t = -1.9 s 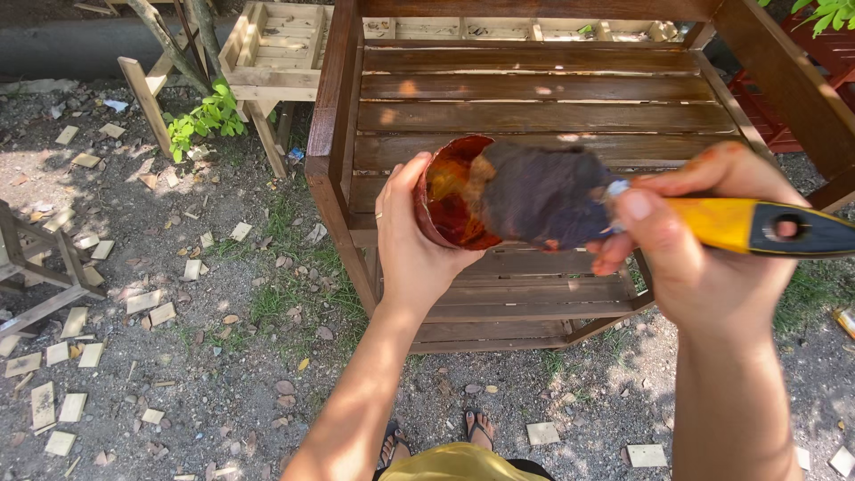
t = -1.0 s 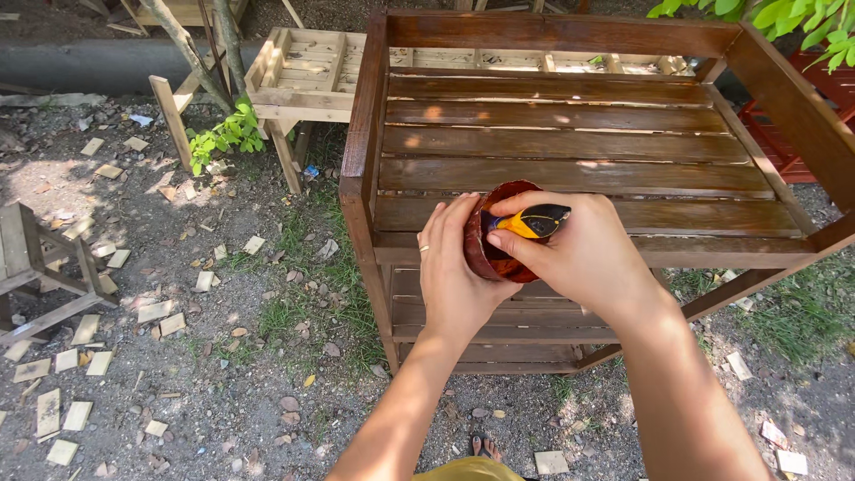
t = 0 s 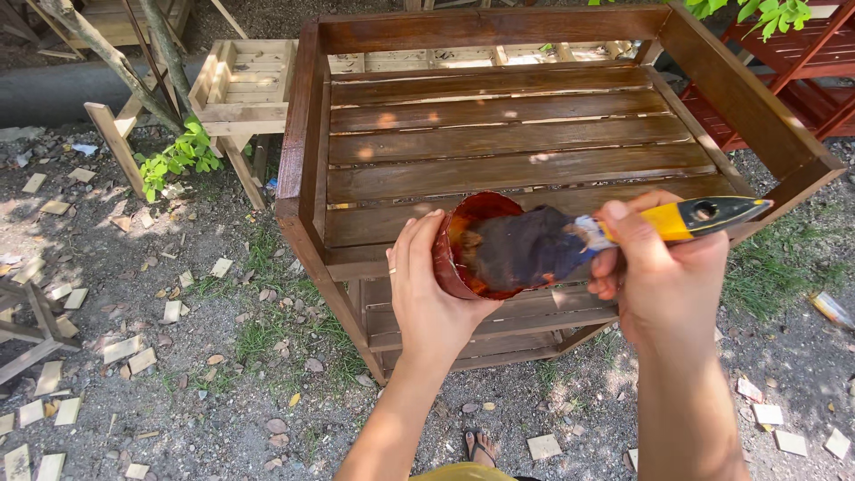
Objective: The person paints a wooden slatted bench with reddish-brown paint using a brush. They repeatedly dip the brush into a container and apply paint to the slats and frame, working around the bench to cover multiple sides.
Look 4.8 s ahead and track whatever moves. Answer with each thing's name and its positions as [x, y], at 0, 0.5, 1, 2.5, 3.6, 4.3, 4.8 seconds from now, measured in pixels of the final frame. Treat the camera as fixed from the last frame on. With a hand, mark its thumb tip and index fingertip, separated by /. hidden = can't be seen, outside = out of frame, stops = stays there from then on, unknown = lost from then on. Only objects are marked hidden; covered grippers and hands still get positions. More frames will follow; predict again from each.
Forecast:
red cut plastic paint container: [474, 246] [499, 258] [505, 239] [350, 307] [370, 322] [452, 299] [512, 256]
paintbrush with yellow and black handle: [608, 232] [517, 258] [561, 263] [537, 225] [552, 243] [597, 268] [736, 252]
left hand: [506, 290]/[441, 217] [516, 271]/[450, 224] [523, 274]/[461, 209] [398, 328]/[329, 290] [414, 353]/[352, 304] [498, 328]/[430, 279] [561, 286]/[496, 239]
right hand: [614, 204]/[617, 220] [500, 274]/[502, 240] [553, 282]/[558, 236] [556, 214]/[538, 209] [525, 241]/[535, 226] [587, 265]/[579, 243] [717, 249]/[708, 225]

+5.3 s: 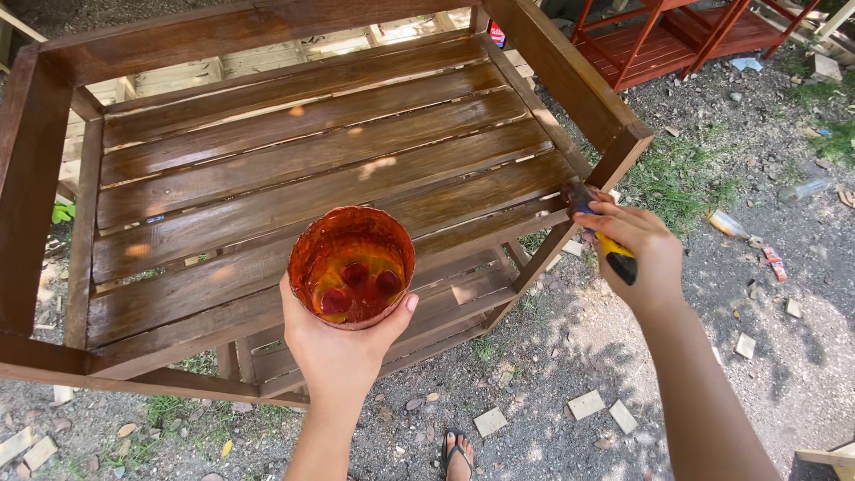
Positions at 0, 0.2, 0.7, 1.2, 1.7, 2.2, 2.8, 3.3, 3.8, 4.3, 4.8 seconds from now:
red cut plastic paint container: [351, 269] [365, 260] [405, 259] [412, 260] [250, 290] [128, 379] [43, 426] [53, 417] [36, 432] outside outside
paintbrush with yellow and black handle: [601, 234] [512, 286] [577, 220] [580, 203] [424, 298] [331, 341] [444, 239] [346, 255] [327, 245] [378, 239] [159, 313]
left hand: [412, 295]/[326, 252] [425, 286]/[343, 241] [459, 291]/[376, 235] [467, 293]/[386, 235] [315, 312]/[231, 270] [205, 395]/[103, 362] [142, 425]/[12, 418] [143, 420]/[27, 400] [128, 430]/[13, 421] [93, 444]/outside outside
right hand: [593, 232]/[574, 213] [526, 284]/[502, 263] [578, 225]/[559, 199] [582, 211]/[570, 183] [424, 310]/[403, 286] [334, 351]/[303, 333] [420, 254]/[412, 226] [334, 283]/[318, 261] [320, 273]/[301, 249] [363, 267]/[345, 239] [139, 341]/[117, 317]

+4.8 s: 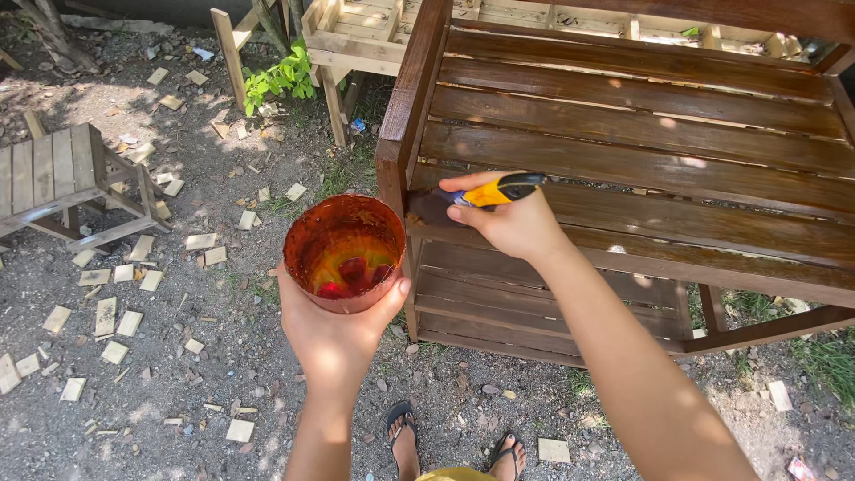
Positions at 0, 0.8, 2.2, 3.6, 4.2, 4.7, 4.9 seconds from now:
red cut plastic paint container: [345, 254] [421, 220] [762, 280] [382, 241] [336, 257] [329, 253] [324, 251]
paintbrush with yellow and black handle: [473, 198] [576, 211] outside [457, 263] [526, 199] [458, 188] [510, 155]
left hand: [403, 279]/[331, 240] [478, 254]/[403, 202] [809, 338]/[744, 250] [437, 279]/[379, 216] [396, 278]/[321, 226] [384, 278]/[315, 237] [380, 275]/[308, 234]
right hand: [448, 212]/[444, 186] [557, 222]/[557, 194] outside [445, 259]/[451, 233] [503, 196]/[521, 174] [438, 181]/[448, 168] [485, 143]/[494, 128]

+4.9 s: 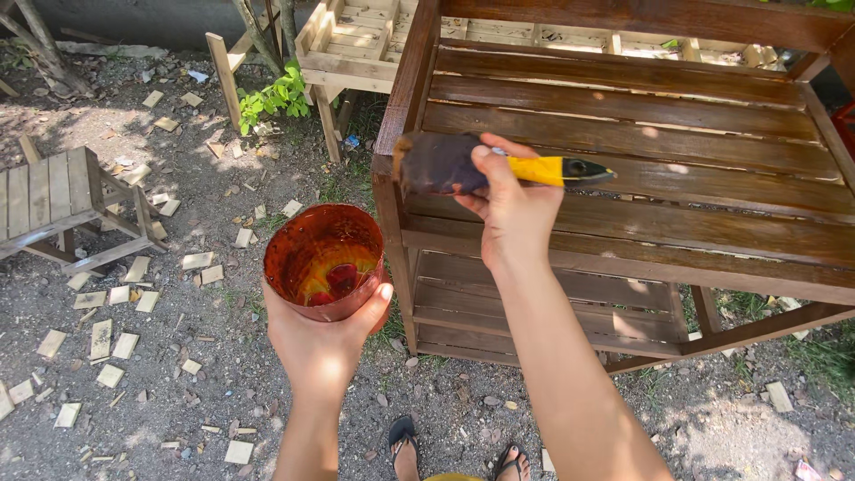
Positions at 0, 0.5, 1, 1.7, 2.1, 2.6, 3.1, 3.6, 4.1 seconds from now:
red cut plastic paint container: [325, 263] [353, 259] [459, 244] [559, 258] [513, 243] [596, 279] [591, 289] [507, 281] [485, 283]
paintbrush with yellow and black handle: [501, 166] [487, 220] [640, 269] [775, 303] [630, 290] outside [662, 283] [559, 280] [586, 304]
left hand: [379, 284]/[309, 247] [412, 282]/[340, 235] [514, 280]/[444, 230] [604, 298]/[542, 242] [562, 285]/[499, 227] [620, 327]/[562, 241] [610, 332]/[566, 243] [522, 330]/[478, 241] [511, 328]/[454, 243]
right hand: [477, 155]/[484, 141] [464, 212]/[474, 194] [616, 262]/[634, 247] [759, 294]/[780, 275] [607, 283]/[626, 271] outside [618, 301]/[632, 263] [525, 298]/[538, 257] [550, 308]/[565, 270]

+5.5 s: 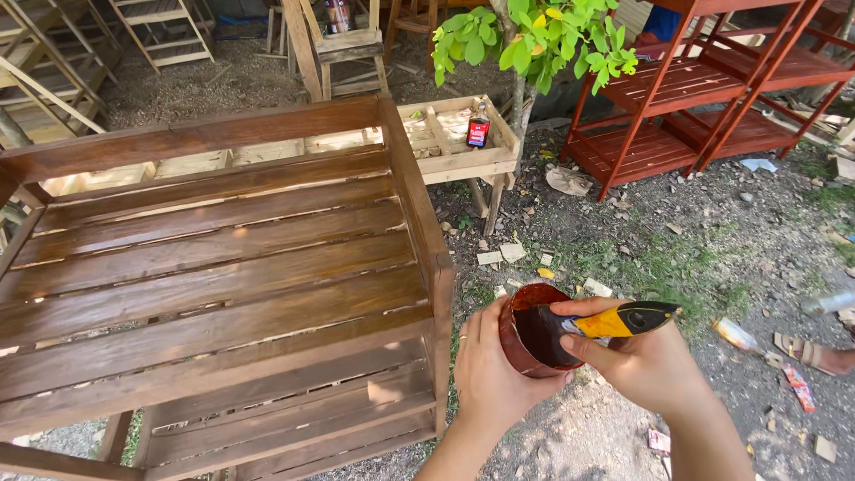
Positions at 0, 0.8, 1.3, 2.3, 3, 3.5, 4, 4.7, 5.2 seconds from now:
red cut plastic paint container: [537, 331] [516, 212] [513, 119] [99, 147] [149, 148] [153, 146] [146, 154] [104, 167] outside
paintbrush with yellow and black handle: [590, 325] [585, 171] [552, 63] [320, 112] [316, 135] [314, 142] [353, 143] [391, 134] [205, 165]
left hand: [564, 371]/[505, 299] [556, 226]/[487, 199] [560, 123]/[466, 114] [150, 160]/[71, 141] [186, 167]/[125, 144] [189, 165]/[130, 144] [183, 172]/[123, 148] [149, 180]/[81, 159] [54, 215]/outside
right hand: [569, 343]/[563, 312] [569, 182]/[563, 162] [549, 52]/[536, 47] [309, 113]/[313, 109] [311, 140]/[316, 140] [303, 152]/[314, 149] [344, 157]/[362, 150] [383, 142]/[397, 135] [192, 171]/[202, 168]

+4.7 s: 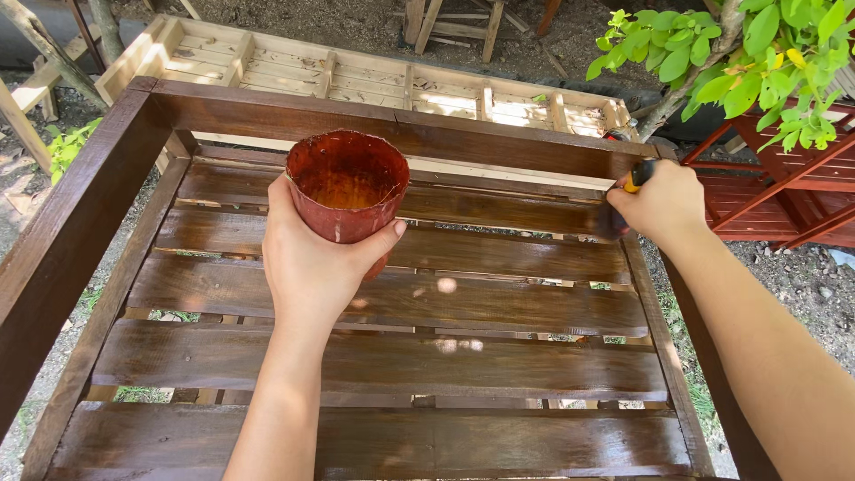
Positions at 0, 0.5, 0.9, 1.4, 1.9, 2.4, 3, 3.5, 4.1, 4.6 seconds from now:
red cut plastic paint container: [347, 188] [216, 235] [115, 297] [79, 323] [113, 318] [261, 257] [395, 238] [448, 259] [565, 289] outside
paintbrush with yellow and black handle: [628, 190] [407, 168] [216, 153] [325, 161] [275, 167] [480, 174] [603, 191] [569, 198] [773, 170] [829, 272]
left hand: [401, 224]/[317, 166] [289, 259]/[172, 209] [201, 308]/[58, 283] [173, 329]/[25, 308] [199, 324]/[74, 311] [333, 282]/[226, 242] [453, 277]/[361, 218] [501, 299]/[405, 227] [621, 328]/[519, 258] outside
right hand: [613, 196]/[632, 192] [390, 172]/[399, 169] [183, 138]/[188, 132] [303, 143]/[306, 144] [258, 161]/[265, 156] [471, 169]/[474, 169] [590, 189]/[607, 193] [590, 206]/[593, 202] [761, 162]/[756, 141] [836, 275]/[811, 246]

